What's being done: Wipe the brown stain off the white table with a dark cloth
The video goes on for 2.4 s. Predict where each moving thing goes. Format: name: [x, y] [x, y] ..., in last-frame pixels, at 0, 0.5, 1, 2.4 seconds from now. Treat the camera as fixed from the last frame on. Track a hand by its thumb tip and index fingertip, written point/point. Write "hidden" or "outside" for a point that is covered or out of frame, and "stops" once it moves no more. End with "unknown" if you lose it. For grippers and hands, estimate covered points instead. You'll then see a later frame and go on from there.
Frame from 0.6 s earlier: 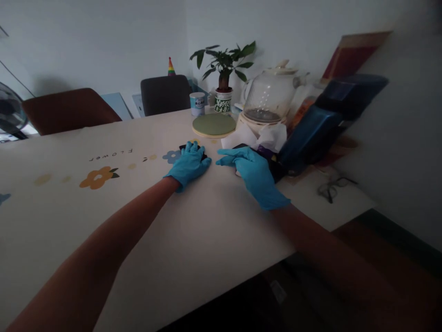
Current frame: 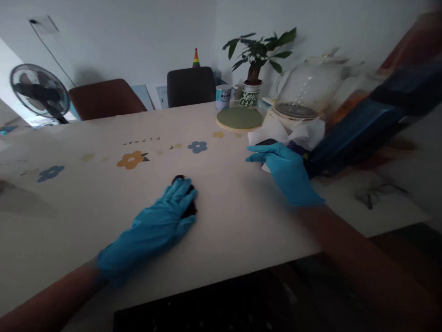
dark wiping cloth: [185, 196] [184, 204] [182, 213] [25, 217]
right hand: [255, 155]/[249, 151] [258, 161]/[243, 155] [256, 161]/[241, 157] [260, 165]/[245, 170]

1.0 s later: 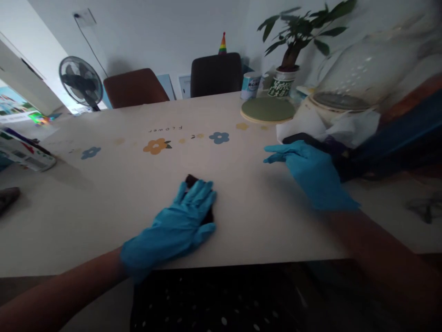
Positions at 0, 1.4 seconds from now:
dark wiping cloth: [200, 200] [73, 186]
left hand: [208, 222]/[213, 195] [78, 184]/[82, 172]
right hand: [283, 156]/[267, 151] [288, 160]/[270, 165]

